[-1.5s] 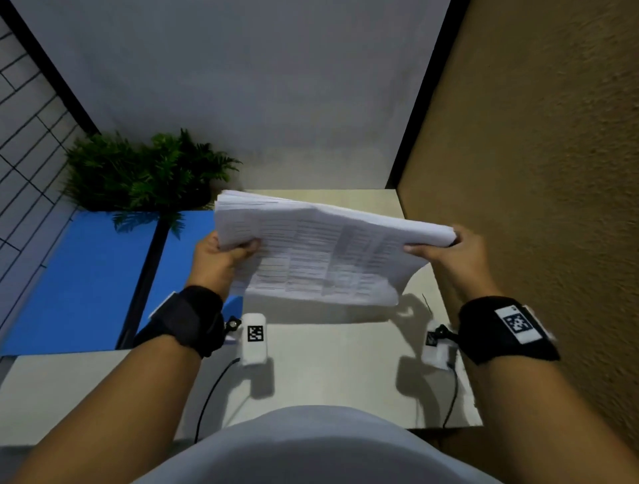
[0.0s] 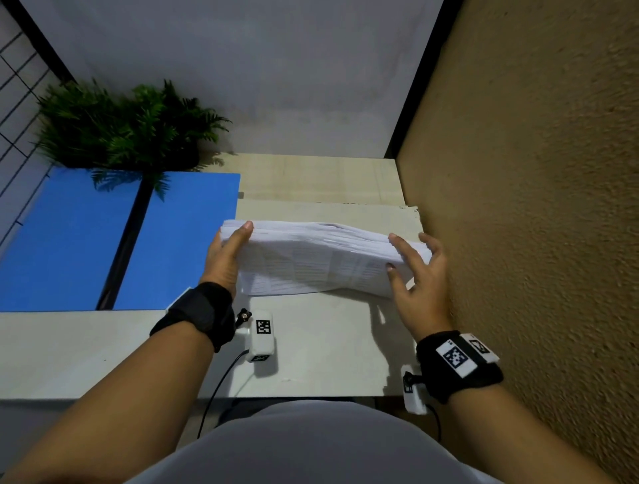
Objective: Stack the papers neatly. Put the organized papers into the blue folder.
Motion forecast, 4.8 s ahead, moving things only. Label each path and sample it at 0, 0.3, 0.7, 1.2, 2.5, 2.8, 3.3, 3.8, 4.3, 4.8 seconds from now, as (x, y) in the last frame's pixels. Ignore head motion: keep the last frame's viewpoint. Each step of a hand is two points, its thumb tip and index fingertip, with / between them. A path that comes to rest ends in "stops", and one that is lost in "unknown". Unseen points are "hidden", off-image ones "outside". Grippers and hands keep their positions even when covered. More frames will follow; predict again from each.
stack of printed papers: (321, 259) (323, 259) (324, 256) (324, 261) (315, 255) (308, 213) (305, 224) (315, 222) (244, 212) (233, 226)
left hand: (250, 223)/(247, 220) (251, 228)/(249, 222) (260, 229)/(251, 222) (266, 268)/(258, 245) (267, 247)/(249, 224) (280, 224)/(264, 205) (270, 168)/(255, 174) (291, 234)/(274, 215) (208, 202)/(207, 194) (127, 296)/(126, 295)
right hand: (391, 267)/(391, 241) (382, 266)/(392, 240) (399, 269)/(393, 254) (383, 270)/(432, 219) (334, 234)/(324, 234) (348, 228)/(353, 217) (343, 197)/(367, 157) (342, 239)/(352, 214) (282, 259)/(282, 245) (256, 264)/(258, 245)

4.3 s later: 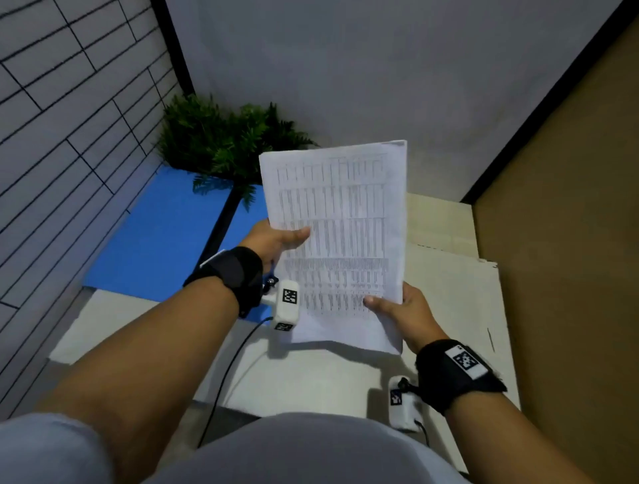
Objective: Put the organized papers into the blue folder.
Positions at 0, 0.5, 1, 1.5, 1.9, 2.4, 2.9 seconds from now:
stack of printed papers: (337, 245) (321, 254) (305, 287) (294, 272) (298, 282) (295, 288) (296, 288)
blue folder: (220, 237) (217, 247) (250, 282) (244, 280) (248, 282) stops
left hand: (307, 230)/(303, 220) (205, 297)/(203, 295) (231, 327)/(228, 332) (177, 325)/(140, 300) (177, 316)/(133, 320) (166, 318)/(119, 335) (178, 286)/(179, 280)
right hand: (368, 300)/(369, 285) (338, 297)/(341, 278) (321, 320)/(327, 304) (315, 306)/(322, 296) (317, 313)/(328, 300) (316, 320)/(325, 305) (317, 314)/(338, 306)

